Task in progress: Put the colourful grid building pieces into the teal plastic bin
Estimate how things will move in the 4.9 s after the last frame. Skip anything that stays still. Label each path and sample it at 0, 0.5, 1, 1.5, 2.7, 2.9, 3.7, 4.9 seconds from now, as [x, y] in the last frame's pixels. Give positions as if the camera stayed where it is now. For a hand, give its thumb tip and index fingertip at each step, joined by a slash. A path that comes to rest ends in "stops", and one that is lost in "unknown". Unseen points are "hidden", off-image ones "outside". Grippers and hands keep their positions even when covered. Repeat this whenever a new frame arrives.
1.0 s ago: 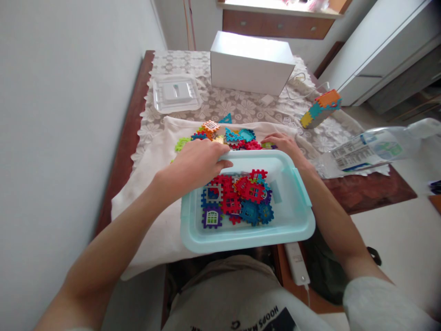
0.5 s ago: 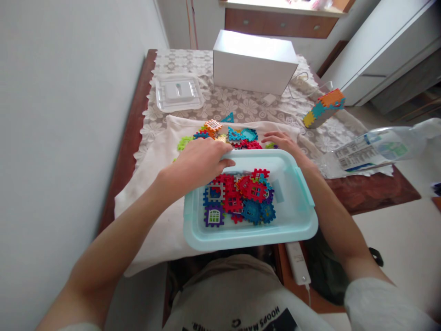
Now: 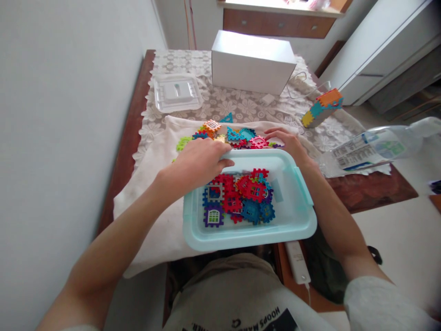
red square grid piece: [259, 142] [277, 161] [257, 194] [257, 194] [257, 194] hidden hidden hidden
red square grid piece: hidden hidden [258, 145] [286, 151] [242, 180] [242, 180] [242, 180] hidden
lime green window piece: [269, 145] [269, 145] [269, 145] hidden [280, 153] [258, 213] stops
purple window piece: hidden hidden hidden hidden hidden hidden [288, 148] [243, 187]
right hand: [263, 147]/[264, 143] [290, 166]/[276, 157] [262, 153]/[258, 147] [303, 148]/[273, 143] [285, 139]/[283, 135] [278, 139]/[271, 143] [279, 154]/[277, 151] [275, 164]/[272, 159]

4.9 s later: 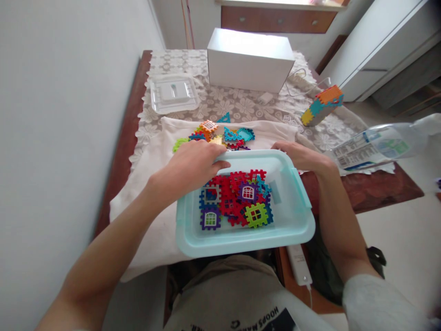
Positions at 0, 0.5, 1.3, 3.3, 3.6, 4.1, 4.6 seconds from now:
red grid pieces: hidden hidden hidden hidden [284, 140] [265, 173] [261, 184]
right hand: [274, 165]/[270, 159] [273, 156]/[274, 151] [276, 154]/[274, 157] unknown

